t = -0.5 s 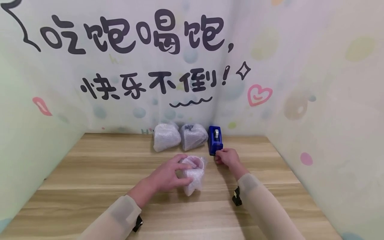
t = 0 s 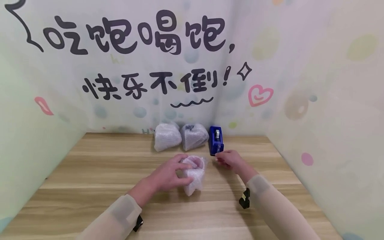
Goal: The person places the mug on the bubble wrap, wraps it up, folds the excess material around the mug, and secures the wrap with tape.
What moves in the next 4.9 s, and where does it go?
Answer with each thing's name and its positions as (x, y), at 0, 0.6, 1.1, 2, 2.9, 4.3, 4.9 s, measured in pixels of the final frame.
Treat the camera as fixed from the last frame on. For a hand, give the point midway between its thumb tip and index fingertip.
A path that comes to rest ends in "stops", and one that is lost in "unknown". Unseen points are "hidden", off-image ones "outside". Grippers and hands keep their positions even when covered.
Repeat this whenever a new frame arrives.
strip of clear tape: hidden hidden hidden hidden (218, 145) (196, 153) (195, 145)
right hand: (215, 156) (221, 147) (218, 150) (217, 154) (217, 148) (195, 146) (195, 137)

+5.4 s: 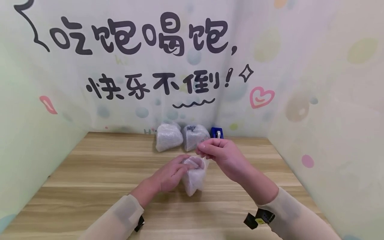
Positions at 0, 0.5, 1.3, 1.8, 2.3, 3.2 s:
left hand: (191, 166) (191, 167) (196, 176) (196, 177) (196, 176) (194, 160)
right hand: (199, 148) (199, 148) (195, 140) (191, 151) (194, 155) (205, 153)

